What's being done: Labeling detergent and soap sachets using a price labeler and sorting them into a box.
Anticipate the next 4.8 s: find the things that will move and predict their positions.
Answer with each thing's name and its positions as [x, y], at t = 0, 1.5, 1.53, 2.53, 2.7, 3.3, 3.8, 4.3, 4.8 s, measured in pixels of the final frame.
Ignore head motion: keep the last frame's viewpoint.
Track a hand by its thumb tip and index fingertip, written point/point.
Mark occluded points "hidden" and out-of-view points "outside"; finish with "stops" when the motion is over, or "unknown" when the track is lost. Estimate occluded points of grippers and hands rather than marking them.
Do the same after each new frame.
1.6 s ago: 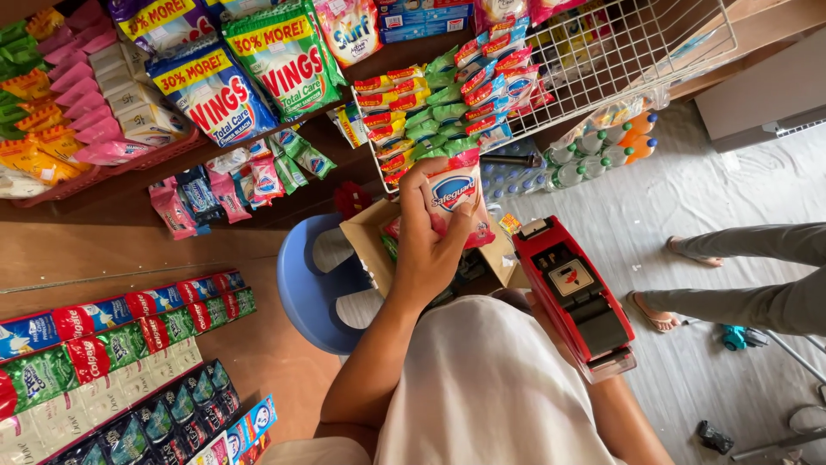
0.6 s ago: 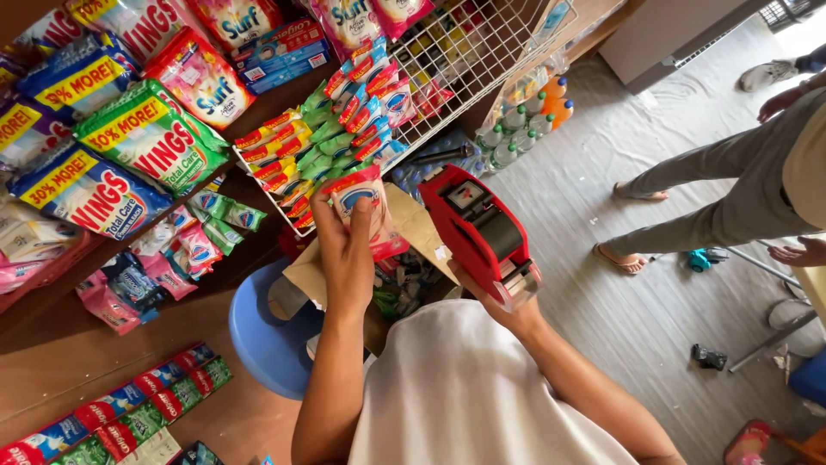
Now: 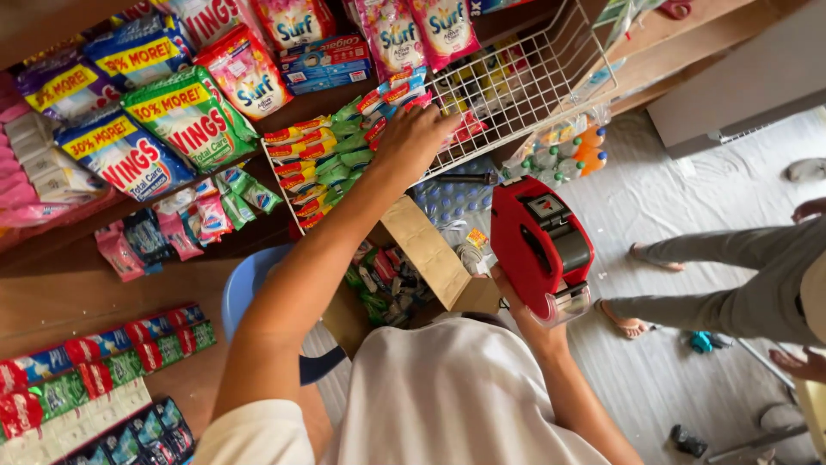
red price labeler gun: [539, 248] [542, 203] [542, 202] [501, 295] [486, 309] [511, 319] [505, 333] [519, 329] [487, 272]
left hand: [440, 145]/[452, 121] [435, 137]/[440, 108] [433, 131]/[439, 103] [412, 305]/[395, 278] [411, 313]/[399, 291] [348, 263]/[346, 267] [412, 264]/[407, 255] [404, 247]/[401, 244] [369, 305]/[368, 301]
right hand: [495, 270]/[507, 254] [509, 238]/[519, 211] [509, 238]/[519, 210] [457, 305]/[460, 273] [452, 310]/[459, 277] [439, 338]/[451, 304] [456, 326]/[469, 297] [471, 336]/[485, 306] [442, 300]/[446, 282]

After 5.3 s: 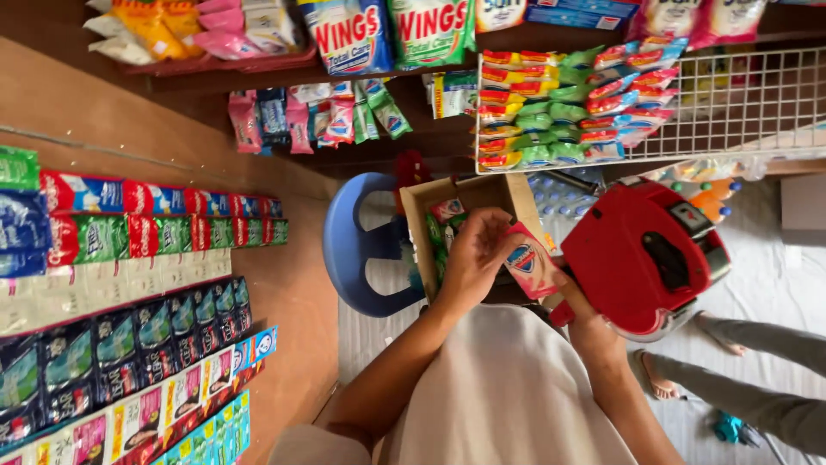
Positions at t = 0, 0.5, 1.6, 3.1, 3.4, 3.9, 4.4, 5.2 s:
red price labeler gun: [643, 258] [645, 274] [650, 304] [599, 309] [603, 312] [616, 320] [605, 308] [593, 297]
pink Safeguard soap sachet: [528, 261] [538, 279] [544, 275] [620, 210] [618, 216] [617, 224] [618, 209] [582, 186]
left hand: [520, 239]/[515, 227] [537, 251]/[532, 248] [514, 240]/[550, 246] [605, 226]/[628, 204] [603, 233]/[627, 207] [611, 246]/[629, 213] [602, 236]/[625, 199] [580, 210]/[592, 163]
right hand: [559, 277]/[563, 263] [559, 297]/[567, 278] [569, 305]/[586, 283] [570, 369]/[593, 352] [573, 346]/[604, 328] [574, 311]/[618, 290] [575, 315]/[630, 278] [570, 318]/[625, 271]

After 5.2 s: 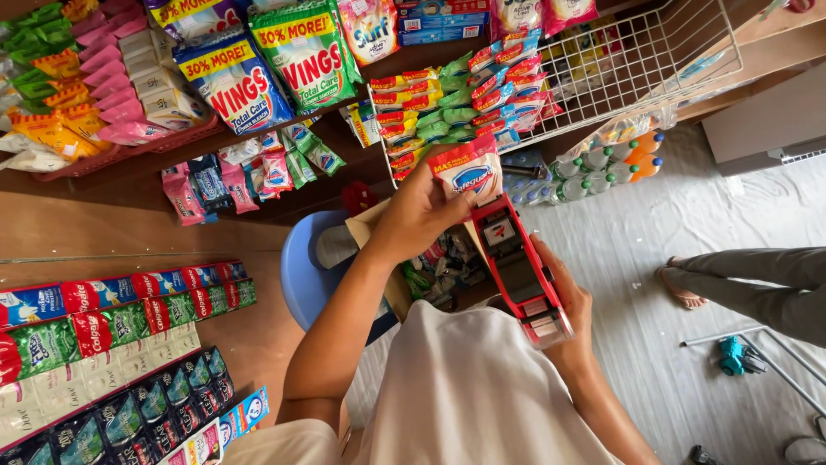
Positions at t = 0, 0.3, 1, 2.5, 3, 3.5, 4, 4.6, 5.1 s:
red price labeler gun: [516, 267] [520, 272] [515, 278] [517, 282] [510, 285] [507, 283] [512, 264] [504, 260] [501, 268]
pink Safeguard soap sachet: [467, 173] [479, 181] [472, 185] [476, 196] [468, 200] [459, 198] [450, 177] [464, 174] [461, 184]
left hand: [471, 194]/[470, 151] [479, 208]/[482, 164] [475, 209]/[476, 167] [472, 221]/[482, 183] [467, 222]/[473, 183] [464, 220]/[465, 183] [460, 193]/[454, 156] [463, 191]/[467, 162] [459, 204]/[460, 171]
right hand: [504, 292]/[535, 236] [499, 296]/[535, 238] [511, 303]/[534, 246] [509, 304]/[536, 243] [513, 314]/[529, 248] [506, 307]/[527, 244] [509, 294]/[530, 231] [504, 290]/[525, 226] [502, 302]/[522, 232]

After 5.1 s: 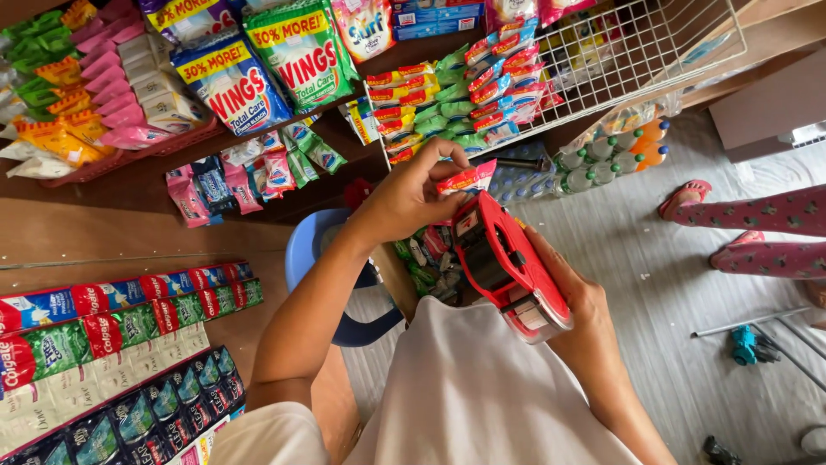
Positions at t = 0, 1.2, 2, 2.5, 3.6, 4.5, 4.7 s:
red price labeler gun: [508, 265] [579, 241] [557, 277] [563, 284] [580, 311] stops
pink Safeguard soap sachet: [466, 181] [462, 204] [475, 181] [511, 185] [499, 229] [493, 246] [493, 239]
left hand: [465, 200]/[464, 167] [464, 191]/[469, 174] [473, 187]/[475, 153] [497, 194]/[518, 160] [529, 261]/[535, 218] [524, 278]/[525, 233] [524, 268]/[526, 234]
right hand: [510, 299]/[529, 228] [516, 270]/[527, 243] [536, 279]/[550, 250] [537, 346]/[551, 317] [529, 289]/[560, 244] [537, 291]/[566, 244] [534, 295]/[568, 244]

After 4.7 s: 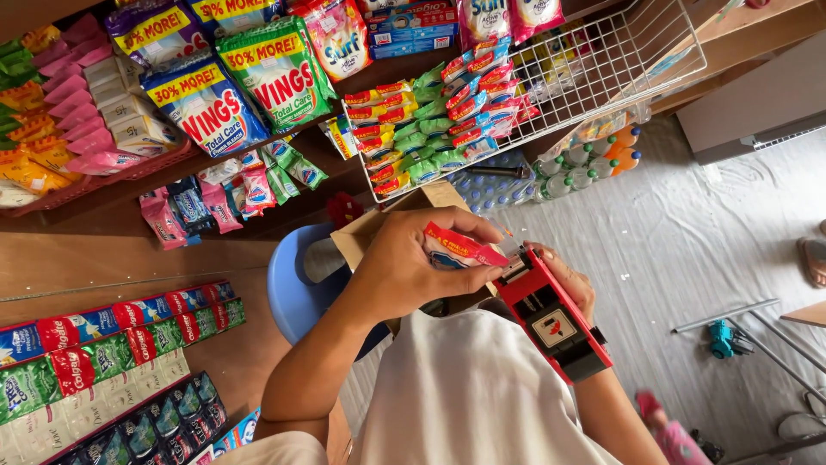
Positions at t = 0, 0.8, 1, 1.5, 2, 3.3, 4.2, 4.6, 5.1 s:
red price labeler gun: [551, 316] [609, 273] [619, 251] [581, 268] [578, 295] [556, 313] [532, 280] [576, 271] [615, 267]
pink Safeguard soap sachet: [461, 251] [462, 284] [469, 285] [424, 266] [428, 235] [499, 240] [444, 195] [435, 205] [437, 178]
left hand: [491, 277]/[492, 243] [483, 263]/[493, 258] [482, 269]/[493, 267] [443, 275]/[454, 256] [456, 237]/[456, 221] [482, 282]/[511, 216] [451, 213]/[444, 164] [445, 213]/[434, 172] [449, 175]/[431, 145]
right hand: [509, 300]/[538, 249] [516, 301]/[510, 271] [525, 284]/[513, 257] [506, 290]/[524, 250] [508, 313]/[523, 266] [511, 299]/[531, 258] [511, 306]/[529, 255] [516, 301]/[532, 274] [550, 292]/[563, 267]

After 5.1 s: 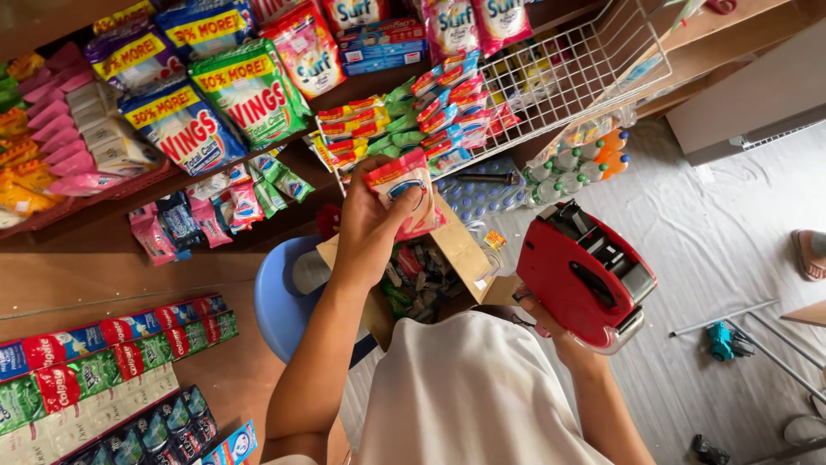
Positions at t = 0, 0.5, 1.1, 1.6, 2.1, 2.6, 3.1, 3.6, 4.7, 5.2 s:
red price labeler gun: [585, 275] [615, 234] [616, 195] [609, 194] [588, 202] [527, 223] [500, 234] [485, 250] [442, 231] [427, 240]
pink Safeguard soap sachet: [405, 194] [481, 120] [476, 118] hidden hidden hidden hidden hidden hidden hidden
left hand: [416, 191]/[400, 162] [485, 132]/[491, 103] [465, 145]/[466, 145] [473, 160]/[463, 124] [526, 123]/[518, 99] [500, 261]/[497, 231] [442, 280]/[425, 255] [426, 274]/[420, 268] [427, 274]/[421, 267] [415, 313]/[338, 212]
right hand: [522, 301]/[535, 276] [561, 264]/[568, 253] [577, 237]/[578, 225] [583, 238]/[581, 226] [560, 243]/[561, 221] [498, 255]/[499, 221] [461, 276]/[464, 262] [450, 303]/[453, 285] [433, 289]/[441, 265] [442, 301]/[447, 231]

